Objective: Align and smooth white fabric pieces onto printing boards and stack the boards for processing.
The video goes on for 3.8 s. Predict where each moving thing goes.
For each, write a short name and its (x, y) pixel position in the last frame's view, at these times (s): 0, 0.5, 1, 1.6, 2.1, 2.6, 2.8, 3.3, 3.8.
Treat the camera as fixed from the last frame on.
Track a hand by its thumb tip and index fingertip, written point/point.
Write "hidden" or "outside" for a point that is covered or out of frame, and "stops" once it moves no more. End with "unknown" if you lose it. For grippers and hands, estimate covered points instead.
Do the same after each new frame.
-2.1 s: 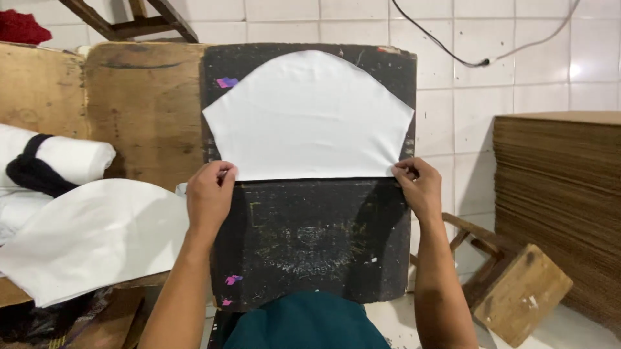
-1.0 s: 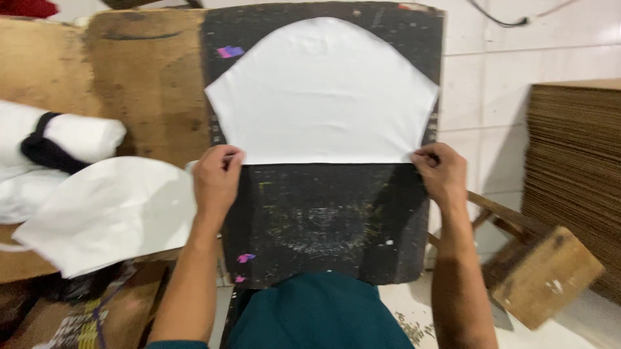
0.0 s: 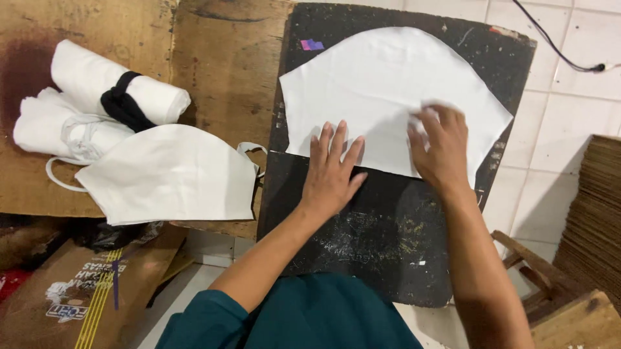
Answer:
left hand: (364, 175)/(359, 143) (335, 222)/(328, 195) (367, 163)/(358, 125) (410, 243)/(432, 212) (398, 258)/(420, 235) (392, 249)/(414, 232) (394, 248)/(415, 227) (449, 262)/(416, 234) (463, 239)/(428, 232)
right hand: (413, 127)/(413, 114) (306, 170)/(286, 151) (402, 192)/(420, 161) (474, 136)/(514, 119) (463, 252)/(489, 229) (428, 283)/(430, 276) (422, 302)/(421, 294) (539, 330)/(531, 325) (558, 251)/(553, 244)

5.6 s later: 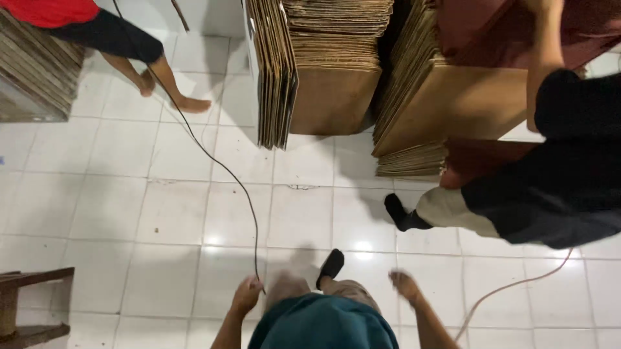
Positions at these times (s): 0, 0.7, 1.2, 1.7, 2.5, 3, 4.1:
bundle of printing boards: (335, 82) (335, 82) (335, 82) (337, 92) (329, 113) (334, 143) (320, 227)
left hand: (261, 277)/(261, 278) (280, 123)/(276, 126) (340, 80)/(336, 80) (327, 63)/(327, 36) (318, 89)/(329, 73) (321, 117)/(337, 110) (370, 197)/(355, 186)
right hand: (394, 283)/(389, 280) (356, 109)/(364, 103) (351, 64)/(359, 36) (364, 72)/(363, 48) (365, 102)/(364, 84) (354, 147)/(364, 134) (353, 304)/(333, 303)

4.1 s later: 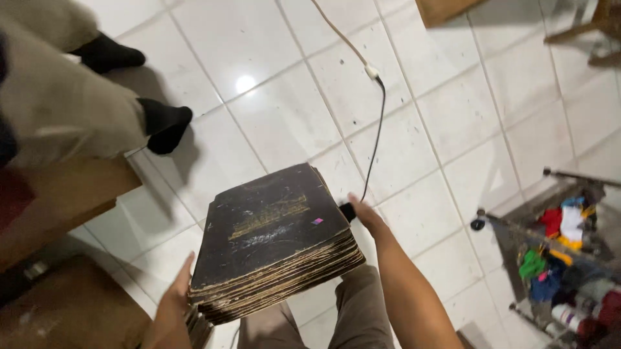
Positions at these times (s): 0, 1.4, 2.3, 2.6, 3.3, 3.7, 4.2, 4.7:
bundle of printing boards: (274, 244) (493, 221) (579, 188) outside outside outside (595, 196) outside
left hand: (193, 250)/(192, 265) (470, 204)/(462, 218) (552, 172)/(538, 164) outside outside/(614, 161) outside/(620, 208) (614, 198)/(599, 172) outside
right hand: (349, 193)/(355, 202) (564, 207)/(548, 214) outside outside outside (511, 219)/(479, 211) (540, 209)/(523, 193) (606, 193)/(592, 190)

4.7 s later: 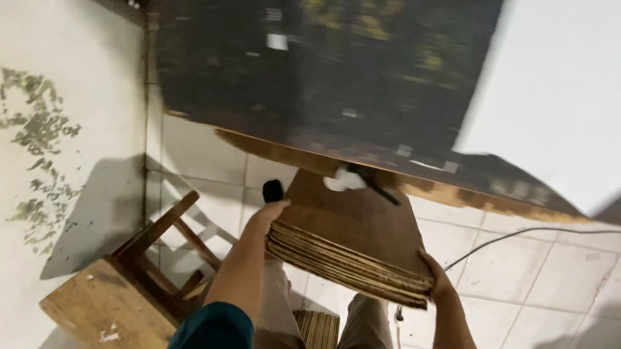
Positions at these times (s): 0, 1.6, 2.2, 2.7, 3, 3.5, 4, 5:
bundle of printing boards: (349, 242) (264, 157) (264, 157) (264, 157) (264, 157) (264, 157) (264, 157) hidden
left hand: (291, 199)/(287, 212) outside outside (398, 33)/(564, 7) (470, 103)/(609, 79) (456, 119)/(588, 102) (454, 116)/(590, 102) unknown
right hand: (423, 260)/(416, 251) (206, 256)/(203, 257) (247, 292)/(252, 285) (87, 141)/(83, 134) (164, 184)/(163, 175) (299, 181)/(298, 172) (293, 199)/(293, 198) unknown

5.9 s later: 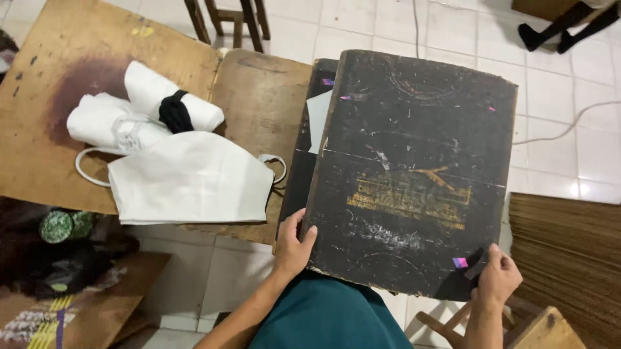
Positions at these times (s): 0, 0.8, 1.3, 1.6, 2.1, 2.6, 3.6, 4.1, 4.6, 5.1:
black printing board with gold markings: (412, 173) (410, 168) (397, 174) (396, 179) (389, 186) (384, 191) (381, 186) (387, 181) stops
left hand: (313, 228)/(305, 210) (312, 227)/(300, 209) (309, 238)/(291, 217) (306, 243)/(289, 223) (301, 228)/(291, 223) (317, 204)/(300, 195) (401, 269)/(409, 236) (356, 253)/(346, 218) (354, 252)/(345, 217) (345, 252)/(338, 217)
right hand: (496, 246)/(492, 249) (486, 243)/(489, 243) (469, 251)/(474, 247) (466, 259)/(470, 253) (472, 261)/(474, 253) (468, 231)/(470, 223) (469, 233)/(484, 223) (400, 171)/(438, 147) (394, 160)/(427, 133) (411, 161)/(416, 150)

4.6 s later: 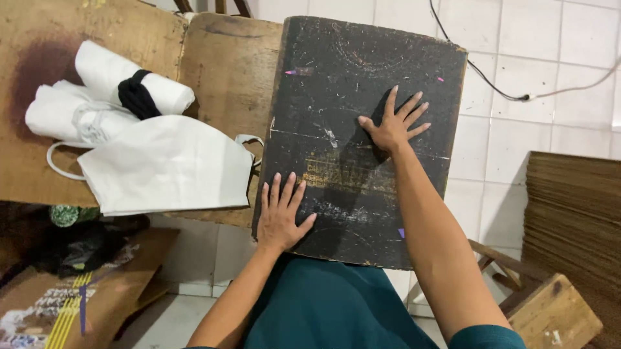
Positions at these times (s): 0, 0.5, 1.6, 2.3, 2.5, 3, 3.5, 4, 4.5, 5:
white fabric sleeve piece: (167, 168) (167, 168) (167, 168) (155, 164) (165, 169) (186, 213) (237, 261) (351, 186) (393, 61) (371, 84)
left hand: (315, 217)/(304, 183) (305, 218)/(297, 184) (221, 203)/(218, 193) (221, 195)/(222, 193) (126, 176)/(118, 171) (213, 244)/(213, 230) (191, 298)/(167, 292) (247, 140)/(246, 145) (286, 73)/(289, 67) (290, 86)/(273, 69)
right hand: (362, 120)/(396, 88) (381, 120)/(385, 108) (456, 211)/(464, 207) (434, 200)/(445, 204) (434, 200)/(441, 209) (248, 259)/(244, 211) (355, 264)/(347, 265) (472, 171)/(469, 170) (487, 102)/(483, 98) (444, 104)/(461, 94)

